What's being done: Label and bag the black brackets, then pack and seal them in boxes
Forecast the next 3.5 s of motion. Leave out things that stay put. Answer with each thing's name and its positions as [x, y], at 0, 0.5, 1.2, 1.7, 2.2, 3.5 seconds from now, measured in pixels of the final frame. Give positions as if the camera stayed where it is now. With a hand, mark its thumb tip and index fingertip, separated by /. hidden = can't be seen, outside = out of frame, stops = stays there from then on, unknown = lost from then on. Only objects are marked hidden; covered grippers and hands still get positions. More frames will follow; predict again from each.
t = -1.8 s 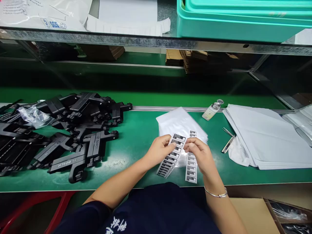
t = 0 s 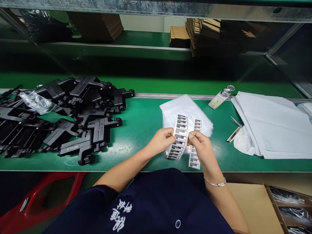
barcode label strip: [180, 138] [179, 141] [176, 135] [181, 130] [175, 139] [216, 143]
barcode label strip: [196, 144] [196, 144] [196, 144] [196, 144] [196, 144] [219, 141]
left hand: [177, 139]/[173, 141] [178, 142]/[180, 142] [177, 139]/[178, 139] [177, 146]/[176, 147] [178, 138]/[177, 131] [213, 133]/[220, 131]
right hand: [189, 136]/[187, 140] [185, 138]/[185, 143] [182, 142]/[183, 146] [186, 139]/[186, 143] [192, 160]/[192, 148] [218, 145]/[215, 146]

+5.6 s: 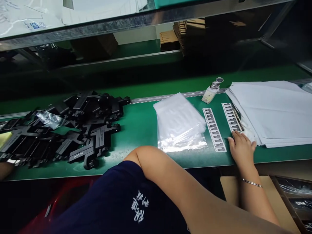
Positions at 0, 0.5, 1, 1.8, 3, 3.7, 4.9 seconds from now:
right hand: [229, 137]/[230, 132] [234, 148]/[237, 141] [258, 184]/[260, 171] [254, 198]/[241, 178] outside outside unknown

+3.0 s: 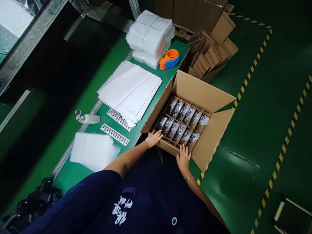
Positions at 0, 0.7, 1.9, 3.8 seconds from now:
bagged black bracket: [185, 137] [182, 131] [194, 142] hidden
right hand: [179, 154]/[180, 146] [179, 136]/[181, 129] [204, 146]/[206, 143] [164, 122]/[163, 120]

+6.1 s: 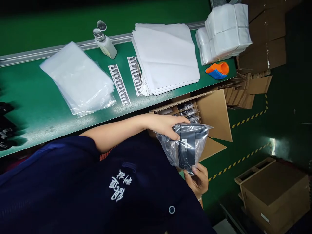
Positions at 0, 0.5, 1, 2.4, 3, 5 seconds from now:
bagged black bracket: [187, 146] [189, 151] [195, 150] [185, 146] [171, 116] [173, 119]
left hand: [177, 139]/[191, 127] [179, 145]/[195, 133] [184, 152]/[194, 126] [178, 150]/[178, 133] [157, 122]/[158, 118] [151, 147]/[153, 143]

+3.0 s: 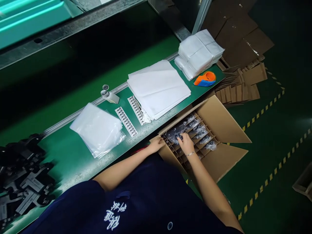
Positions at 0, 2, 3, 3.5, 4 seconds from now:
left hand: [165, 144]/[165, 140] [166, 171]/[168, 166] [236, 166]/[230, 158] [248, 148]/[241, 147] [247, 142]/[238, 141]

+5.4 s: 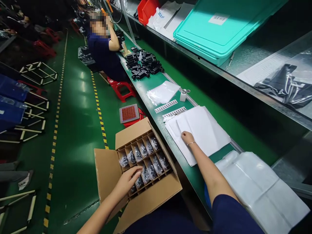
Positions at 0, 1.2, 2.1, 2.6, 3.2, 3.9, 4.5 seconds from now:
left hand: [140, 171]/[144, 169] [180, 136]/[182, 137] [173, 137]/[178, 131] [171, 130]/[174, 129] [177, 134]/[177, 135] [181, 134]/[181, 134] [189, 128]/[189, 131]
right hand: [179, 134]/[181, 136] [184, 136]/[183, 137] [179, 136]/[178, 131] [181, 135]/[180, 136] [183, 134]/[182, 136] [181, 136]/[182, 135] [190, 130]/[190, 134]

